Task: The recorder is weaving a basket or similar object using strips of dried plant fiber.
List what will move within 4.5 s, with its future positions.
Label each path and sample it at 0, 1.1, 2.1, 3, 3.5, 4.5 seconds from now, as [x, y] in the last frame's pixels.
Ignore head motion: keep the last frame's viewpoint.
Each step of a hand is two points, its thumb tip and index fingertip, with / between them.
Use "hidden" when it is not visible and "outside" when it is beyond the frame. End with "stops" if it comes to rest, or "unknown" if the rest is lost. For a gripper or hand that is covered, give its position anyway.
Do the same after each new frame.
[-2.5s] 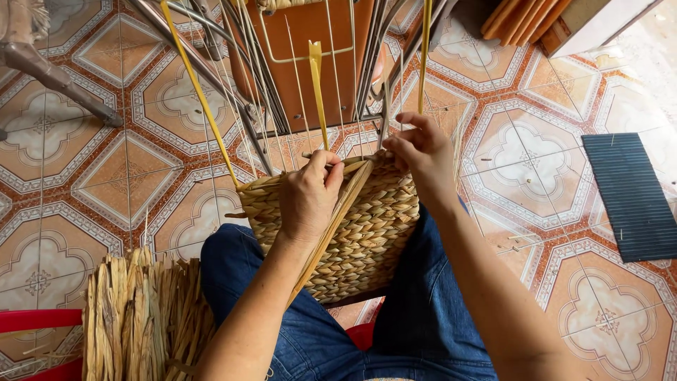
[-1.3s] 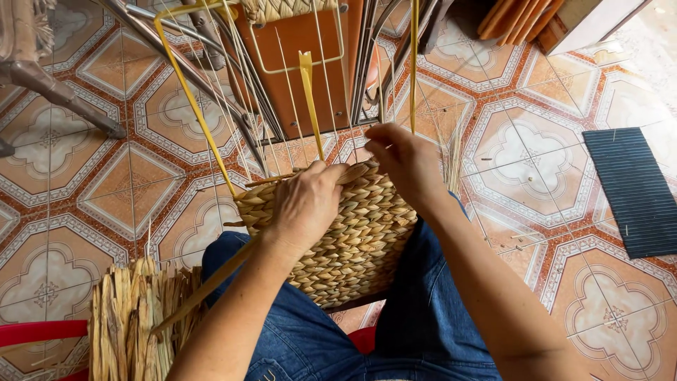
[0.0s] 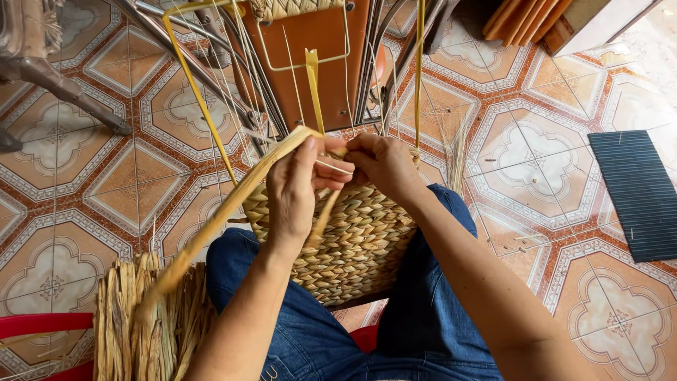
long dried fiber strip: [220, 220] [203, 256] [303, 207] [246, 310] [252, 302] [225, 329]
shorter dried fiber strip: [323, 217] [333, 218] hidden [328, 192] stops
left hand: [312, 144]/[335, 142] [357, 194]/[322, 177] [312, 147]/[313, 120] [312, 199]/[313, 193] [315, 201]/[314, 198] [308, 178]/[302, 178]
right hand: [349, 153]/[347, 153] [365, 138]/[360, 134] [335, 144]/[339, 139] [366, 92]/[358, 82] [292, 71]/[295, 68] [342, 159]/[342, 147]

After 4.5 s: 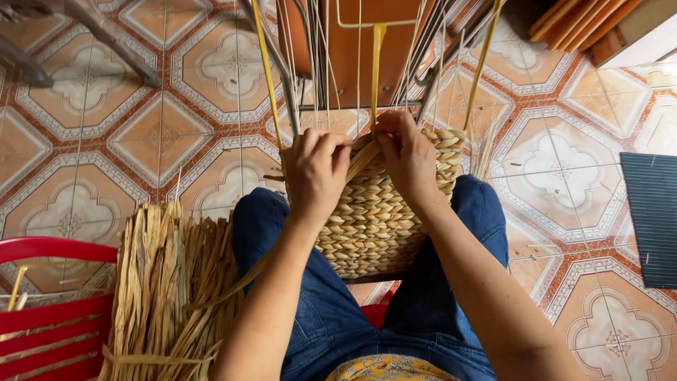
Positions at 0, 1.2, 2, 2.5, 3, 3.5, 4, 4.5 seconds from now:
long dried fiber strip: [249, 278] [292, 237] [249, 219] [249, 219] [242, 226] [199, 197] [277, 186] [205, 142]
shorter dried fiber strip: [362, 161] [343, 183] [365, 171] [332, 203] [371, 160] [293, 203] [360, 157] [335, 178]
left hand: [348, 146]/[342, 146] [99, 140]/[87, 141] [369, 145]/[365, 141] [366, 137]/[365, 138] [379, 182]/[363, 140] [337, 156]/[337, 148] [349, 135]/[358, 122] [318, 95]/[348, 88]
right hand: [383, 133]/[386, 121] [389, 133]/[389, 121] [389, 135]/[390, 124] [390, 133]/[388, 121] [391, 134]/[387, 124] [364, 154]/[365, 132] [377, 136]/[375, 125] [368, 130]/[371, 130]

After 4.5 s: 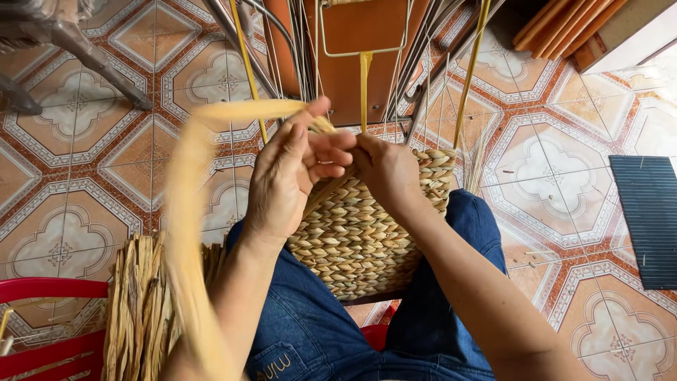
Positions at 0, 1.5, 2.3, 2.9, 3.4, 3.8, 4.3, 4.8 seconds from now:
woven basket panel on yellow wire frame: [362, 214] [363, 216] [362, 215] [360, 218] [355, 218] [345, 224] [341, 222] [344, 205]
long dried fiber strip: [188, 169] [208, 193] [215, 171] [169, 255] [220, 238] [205, 257] [196, 251] [210, 210]
shorter dried fiber strip: [323, 196] [237, 265] [223, 186] [218, 235] [210, 253] [300, 196] [298, 195] [314, 171]
left hand: [298, 120]/[329, 111] [329, 183]/[325, 165] [329, 120]/[332, 119] [324, 168]/[314, 147] [298, 178]/[299, 170] [285, 194]/[289, 185] [277, 193]/[282, 187] [312, 185]/[302, 162]
right hand: [354, 147]/[356, 147] [373, 140]/[372, 139] [352, 152]/[353, 146] [334, 163]/[331, 158] [333, 157]/[337, 157] [326, 171]/[328, 172] [319, 174]/[322, 174] [322, 145]/[325, 143]

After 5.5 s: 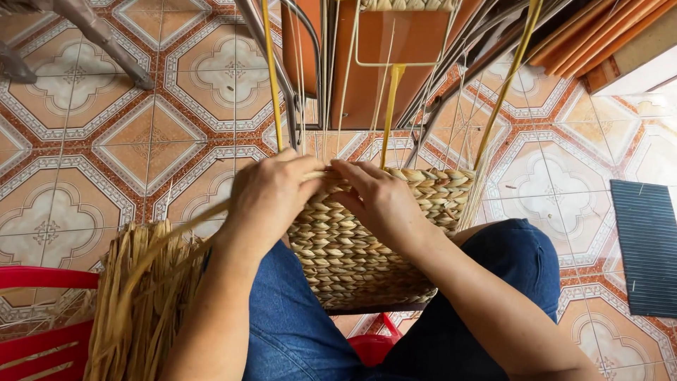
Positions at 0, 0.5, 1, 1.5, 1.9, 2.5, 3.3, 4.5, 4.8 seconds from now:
long dried fiber strip: [185, 228] [167, 164] [245, 80] [210, 191] [200, 204] [169, 111] [167, 164] [145, 107] [141, 114]
shorter dried fiber strip: [201, 252] [265, 219] [314, 194] [328, 190] [210, 249] [194, 204] [304, 194] [199, 219] [278, 203]
left hand: [319, 184]/[321, 167] [325, 163]/[332, 144] [261, 154]/[290, 116] [332, 203]/[316, 172] [312, 196]/[310, 182] [311, 168]/[317, 173] [296, 173]/[270, 139] [301, 156]/[311, 160] [250, 160]/[284, 169]
right hand: [336, 195]/[336, 159] [350, 166]/[349, 158] [344, 162]/[340, 159] [340, 160]/[344, 155] [321, 193]/[321, 166] [334, 164]/[336, 157] [328, 168]/[324, 168] [321, 166]/[321, 158] [318, 158]/[321, 153]

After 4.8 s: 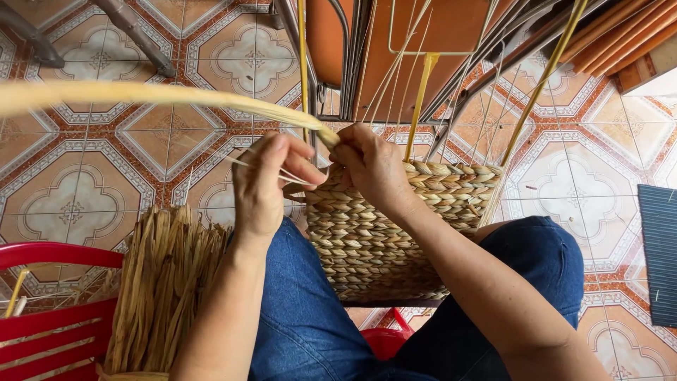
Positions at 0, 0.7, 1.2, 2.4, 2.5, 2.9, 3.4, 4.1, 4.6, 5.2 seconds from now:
long dried fiber strip: [169, 94] [296, 174] [214, 189] [363, 69] [310, 84] [165, 120] [164, 187] [174, 201] [196, 150] [195, 178]
shorter dried fiber strip: [296, 189] [286, 192] [312, 181] [206, 192] [251, 173] [261, 175] [236, 154] [315, 118] [314, 108] [365, 91]
left hand: [275, 142]/[306, 154] [287, 176]/[279, 178] [304, 188]/[293, 176] [289, 130]/[292, 142] [278, 135]/[268, 146] [181, 158]/[203, 157] [289, 168]/[298, 166] [297, 158]/[306, 152] [293, 151]/[308, 149] [292, 151]/[297, 159]
right hand: [338, 147]/[341, 142] [323, 156]/[330, 147] [344, 141]/[343, 143] [306, 155]/[322, 164] [310, 148]/[308, 143] [282, 159]/[270, 146] [262, 150]/[277, 144] [323, 147]/[323, 124] [317, 143]/[326, 112] [350, 163]/[349, 157]

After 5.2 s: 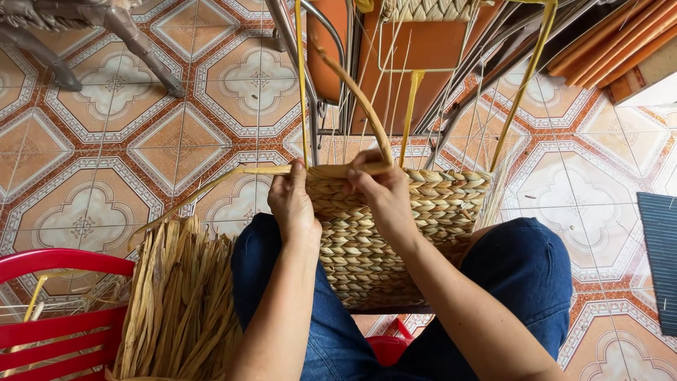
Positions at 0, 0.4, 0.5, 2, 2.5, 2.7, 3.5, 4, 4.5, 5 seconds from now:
long dried fiber strip: [206, 188] [199, 267] [346, 284] [377, 273] [450, 121] [401, 86] [478, 104] [458, 159] [448, 167] [483, 175]
shorter dried fiber strip: [365, 106] [464, 214] [437, 227] [420, 177] [465, 171] [457, 168] [451, 207] [431, 217] [377, 194] [476, 216]
left hand: [297, 163]/[302, 170] [303, 175]/[298, 158] [310, 175]/[309, 163] [321, 150]/[328, 157] [337, 175]/[336, 165] [331, 163]/[328, 158] [343, 162]/[342, 161] [339, 155]/[345, 155] [339, 159]/[334, 154] [353, 174]/[353, 161]
right hand: [351, 173]/[351, 167] [396, 221]/[402, 217] [388, 229]/[395, 225] [382, 173]/[400, 175] [381, 164]/[375, 156] [372, 161]/[358, 146] [390, 178]/[390, 170] [410, 177]/[405, 172] [393, 185]/[399, 162] [369, 181]/[374, 175]

